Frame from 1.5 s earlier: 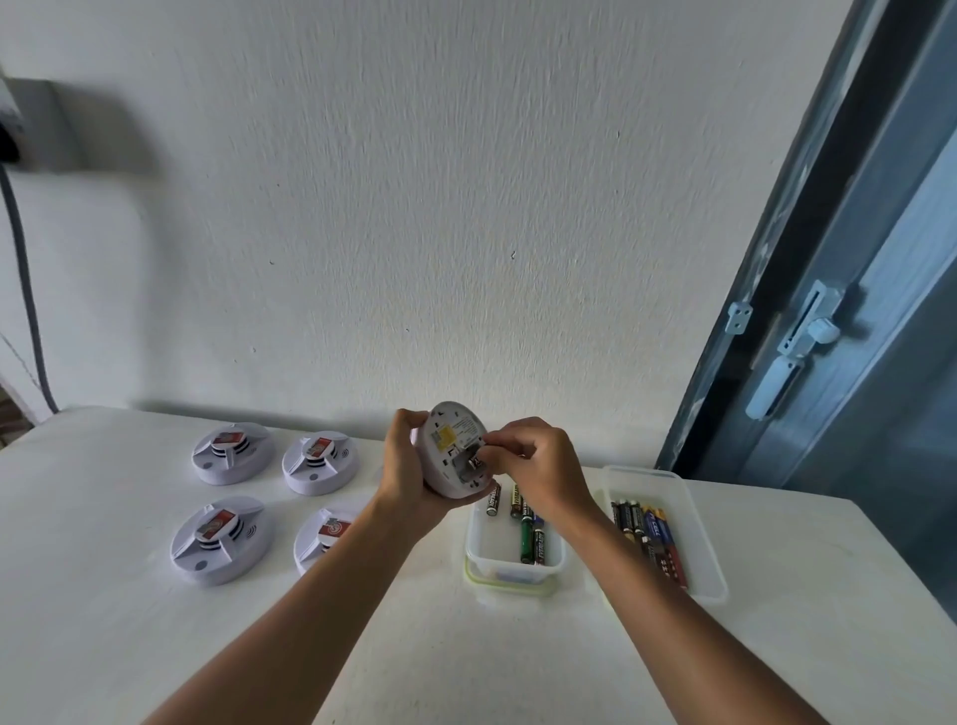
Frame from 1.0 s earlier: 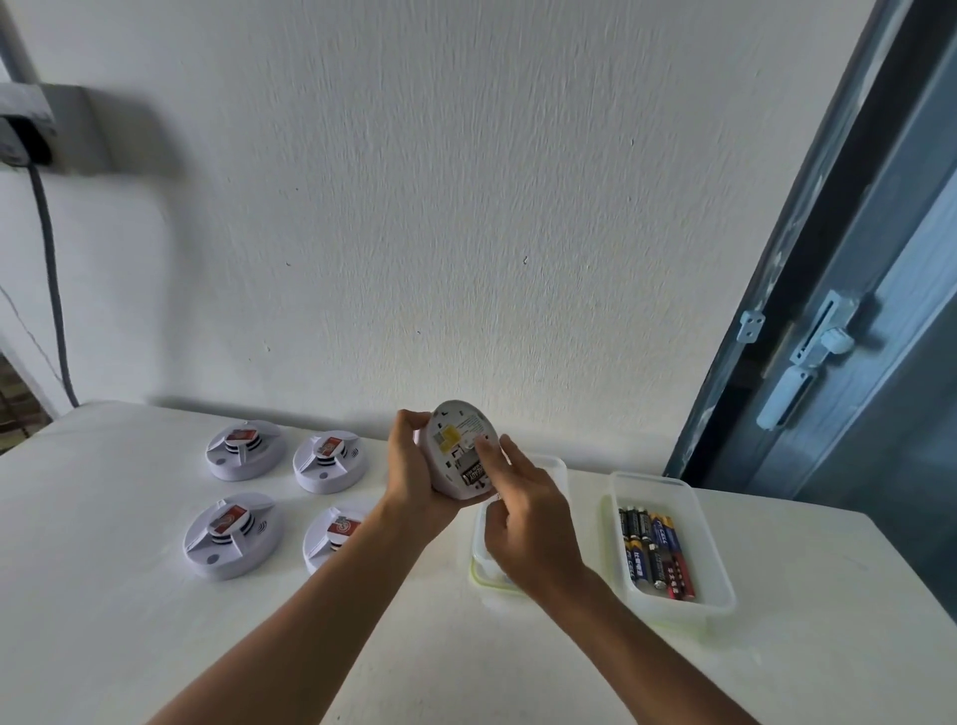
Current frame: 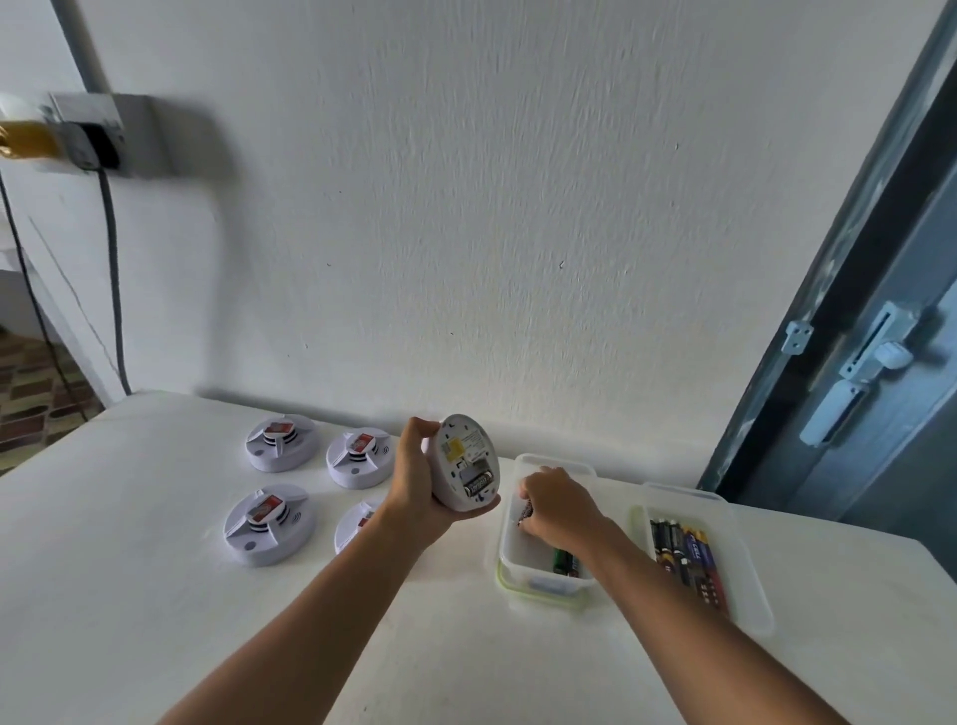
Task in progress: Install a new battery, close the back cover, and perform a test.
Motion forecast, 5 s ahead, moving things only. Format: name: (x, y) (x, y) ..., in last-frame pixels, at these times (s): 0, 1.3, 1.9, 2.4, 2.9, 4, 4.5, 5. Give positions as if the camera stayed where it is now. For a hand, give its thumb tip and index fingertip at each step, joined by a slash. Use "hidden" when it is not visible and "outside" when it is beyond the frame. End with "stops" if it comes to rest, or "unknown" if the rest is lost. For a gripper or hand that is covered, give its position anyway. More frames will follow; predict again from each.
white round smoke alarm: (464, 462) (489, 452) (498, 454) (494, 465) (496, 470) (499, 476) (502, 482) (508, 490)
black Eveready battery: (478, 483) (509, 471) (502, 483) (494, 496) (496, 501) (500, 508) (501, 511) (502, 520)
black Eveready battery: (525, 513) (503, 458) (497, 468) (491, 481) (492, 486) (495, 491) (497, 496) (508, 501)
left hand: (445, 430)/(477, 435) (468, 422)/(509, 427) (474, 415)/(529, 432) (470, 422)/(527, 444) (469, 425)/(527, 450) (476, 432)/(527, 457) (478, 437)/(532, 462) (480, 445)/(534, 467)
right hand: (526, 519)/(528, 493) (483, 476)/(526, 426) (502, 458)/(506, 417) (495, 477)/(499, 429) (492, 478)/(496, 436) (497, 479)/(500, 441) (506, 484)/(505, 451) (508, 515)/(506, 459)

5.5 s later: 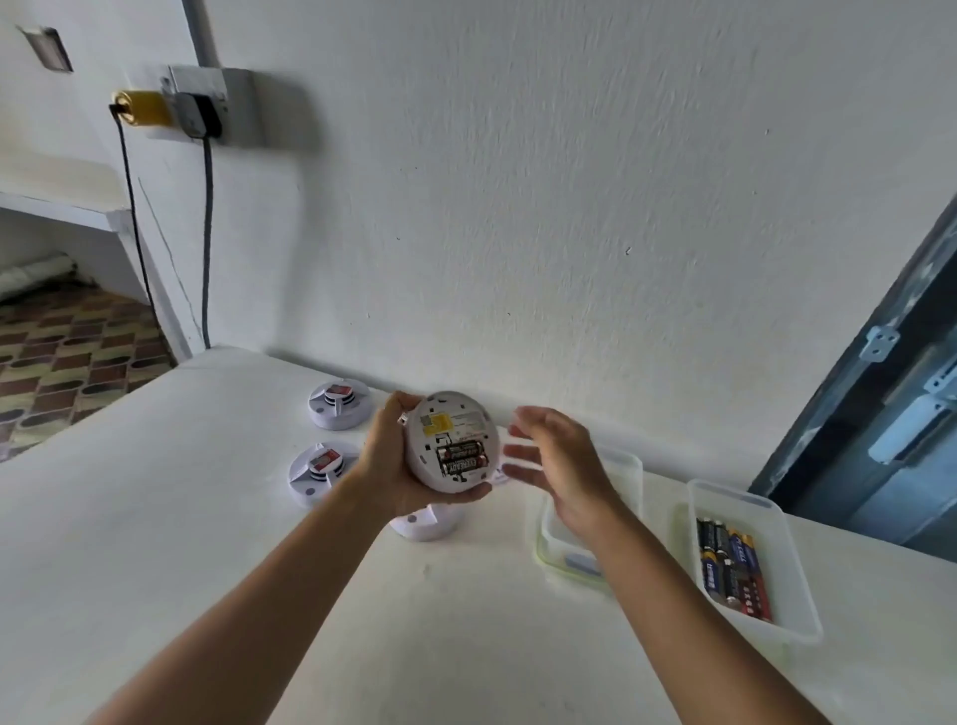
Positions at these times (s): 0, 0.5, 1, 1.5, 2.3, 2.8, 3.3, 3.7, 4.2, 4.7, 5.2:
white round smoke alarm: (450, 442) (368, 400) (365, 408) (358, 408) (346, 410) (339, 390) (340, 401) (337, 407) (343, 411) (341, 413) (323, 498)
white plastic back cover: (499, 466) (472, 445) (419, 395) (369, 403) (350, 409) (339, 387) (343, 398) (345, 406) (350, 410) (359, 413) hidden
black Eveready battery: (465, 465) (382, 419) (378, 429) hidden hidden hidden hidden hidden hidden hidden hidden
black Eveready battery: (462, 450) (378, 408) (376, 417) hidden hidden hidden hidden hidden hidden hidden hidden
left hand: (432, 408)/(477, 422) (357, 368)/(391, 383) (357, 373)/(389, 393) (354, 372)/(386, 388) (349, 390)/(374, 392) (331, 366)/(370, 373) (312, 352)/(372, 380) (324, 363)/(368, 384) (329, 362)/(370, 387) (340, 378)/(376, 388) (289, 405)/(325, 411)
right hand: (514, 415)/(506, 419) (463, 464)/(472, 452) (406, 389)/(428, 382) (351, 398)/(367, 400) (337, 393)/(355, 388) (351, 407)/(361, 399) (329, 399)/(351, 381) (323, 400)/(350, 392) (333, 385)/(370, 409) (347, 390)/(368, 415) (344, 463)/(326, 458)

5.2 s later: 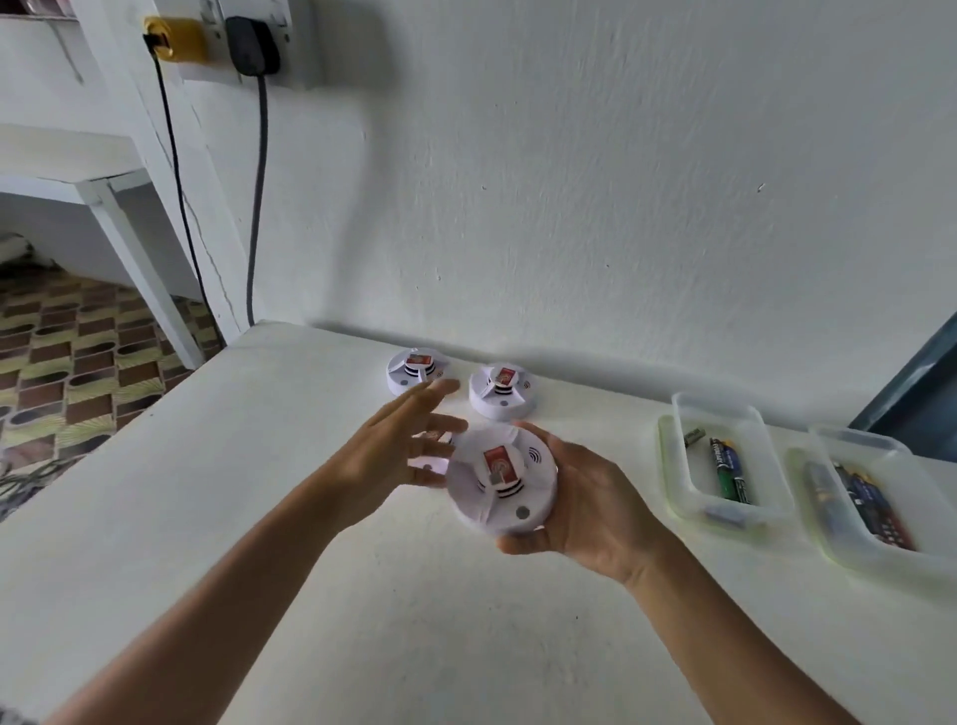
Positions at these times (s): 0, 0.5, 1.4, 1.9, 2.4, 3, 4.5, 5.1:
white round smoke alarm: (501, 478) (477, 533) stops
left hand: (445, 381)/(462, 386) (439, 522)/(457, 493) (443, 519)/(460, 487) (443, 522)/(460, 491) stops
right hand: (531, 440)/(483, 435) (482, 580)/(481, 484) (481, 581)/(479, 488) (479, 582)/(476, 493) (480, 581)/(474, 496) (485, 568)/(476, 494) (472, 586)/(475, 498) (473, 586)/(477, 497)

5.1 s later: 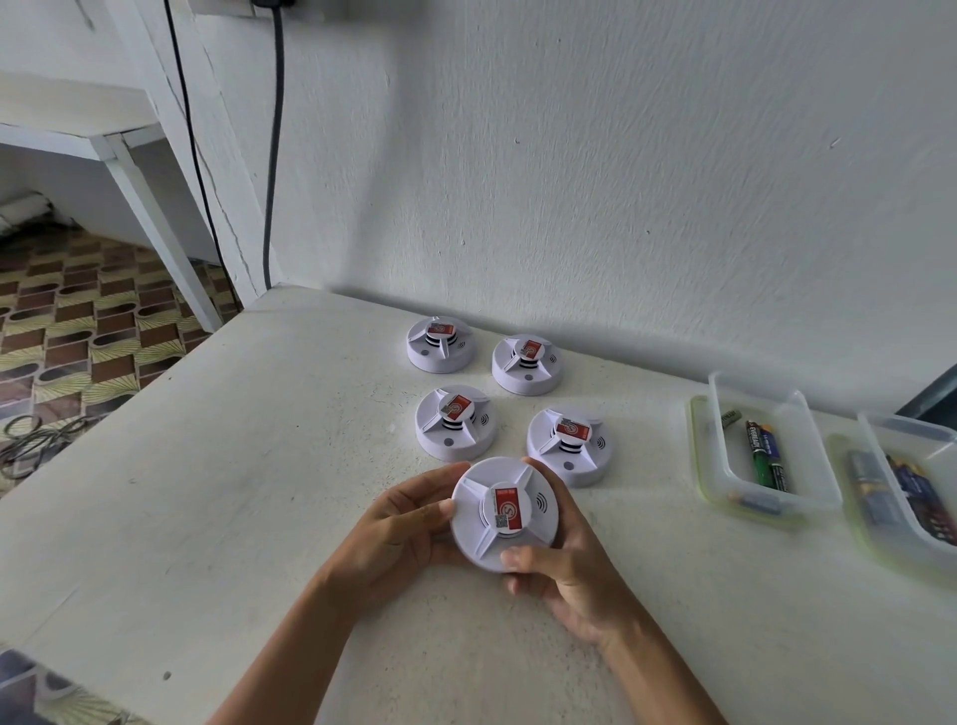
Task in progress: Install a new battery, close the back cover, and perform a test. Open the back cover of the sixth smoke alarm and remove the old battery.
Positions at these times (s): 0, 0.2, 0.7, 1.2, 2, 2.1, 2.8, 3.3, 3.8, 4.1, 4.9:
right hand: (498, 563)/(503, 472) (499, 564)/(501, 473) (499, 567)/(501, 473) (500, 568)/(502, 472) (499, 567)/(501, 473) (499, 568)/(501, 473) (532, 512)/(501, 468) (500, 567)/(504, 475) (502, 565)/(502, 477) (500, 567)/(504, 475) (576, 470)/(510, 455)

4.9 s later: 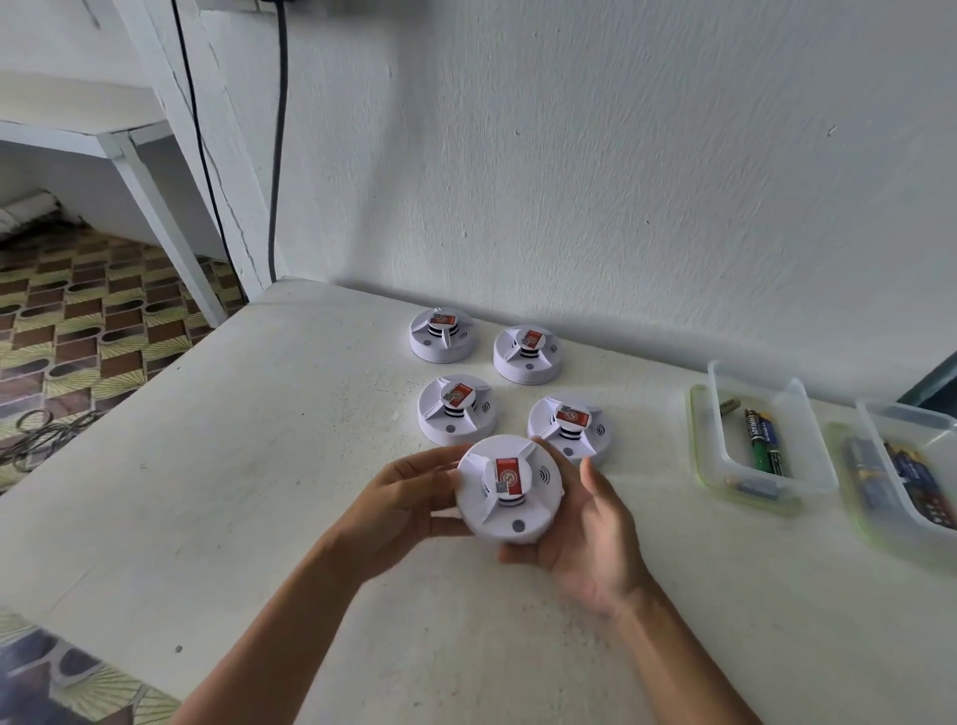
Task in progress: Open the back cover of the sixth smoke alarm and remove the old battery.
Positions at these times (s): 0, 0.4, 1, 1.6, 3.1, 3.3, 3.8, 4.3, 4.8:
white round smoke alarm: (508, 487) (487, 391) (492, 395) (522, 371) (913, 401) outside outside (905, 388) (904, 401)
white plastic back cover: hidden hidden (513, 396) (545, 372) (658, 387) stops
black Eveready battery: hidden hidden hidden hidden (948, 430) outside outside outside outside
black Eveready battery: hidden hidden hidden hidden (929, 411) outside (945, 407) (916, 392) (915, 409)
left hand: (466, 475)/(487, 454) (513, 371)/(521, 364) (503, 349)/(544, 374) (521, 330)/(567, 349) (918, 356)/(948, 382) outside outside outside/(893, 353) (945, 367)/(896, 368)
right hand: (573, 451)/(509, 439) (541, 333)/(468, 334) (488, 413)/(507, 369) (534, 389)/(558, 334) (895, 421)/(896, 409) (930, 428)/(929, 420) (942, 404)/outside (921, 456)/(931, 442) (902, 519)/(881, 514)

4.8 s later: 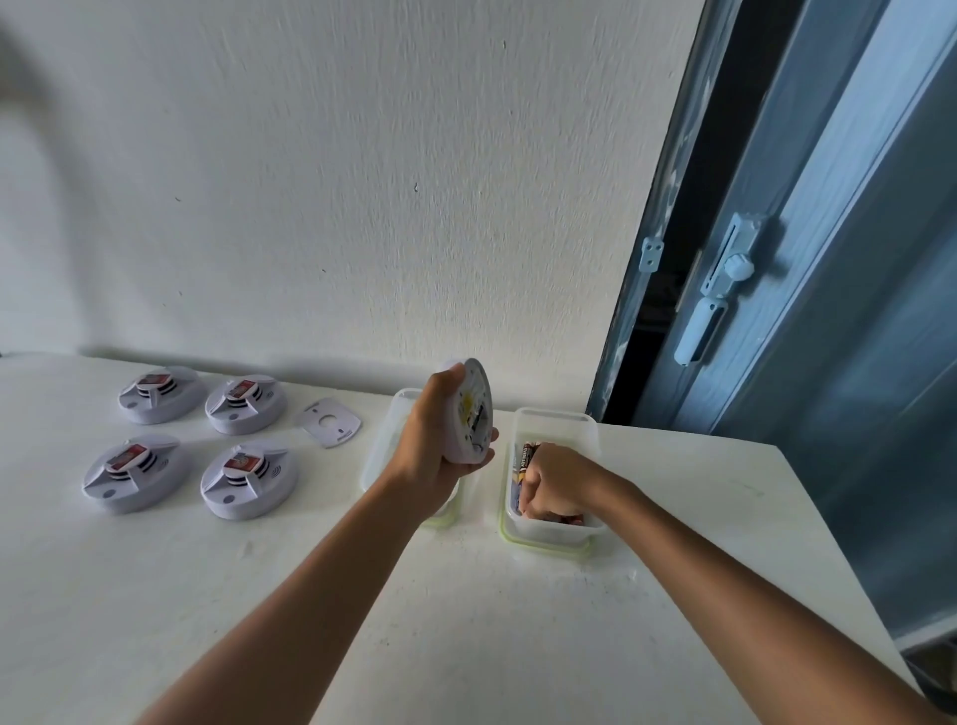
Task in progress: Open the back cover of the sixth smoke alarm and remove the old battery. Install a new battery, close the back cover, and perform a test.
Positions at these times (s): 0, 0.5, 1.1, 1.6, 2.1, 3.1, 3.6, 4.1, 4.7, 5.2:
white round smoke alarm: (470, 411) (472, 410) (464, 409) (445, 401) (435, 386) (427, 388) (423, 381) (439, 399) stops
black Eveready battery: (528, 456) hidden hidden hidden hidden hidden hidden hidden (516, 415) (454, 409)
black Eveready battery: (478, 417) (481, 417) (478, 415) (458, 415) (481, 384) (456, 406) (446, 401) (460, 419) (461, 421) hidden
left hand: (465, 380)/(486, 382) (466, 371)/(502, 386) (461, 368)/(501, 393) (430, 356)/(478, 383) (405, 345)/(471, 360) (391, 351)/(459, 356) (398, 341)/(456, 358) (417, 360)/(470, 375) (415, 363)/(464, 377) (423, 360)/(478, 381)
right hand: (534, 515)/(524, 513) (498, 427)/(497, 414) (477, 428)/(470, 409) (473, 413)/(460, 394) (504, 369)/(499, 356) (480, 387)/(471, 379) (517, 413)/(503, 424) (546, 495)/(556, 502) (516, 409)/(505, 394) (452, 429)/(448, 408)

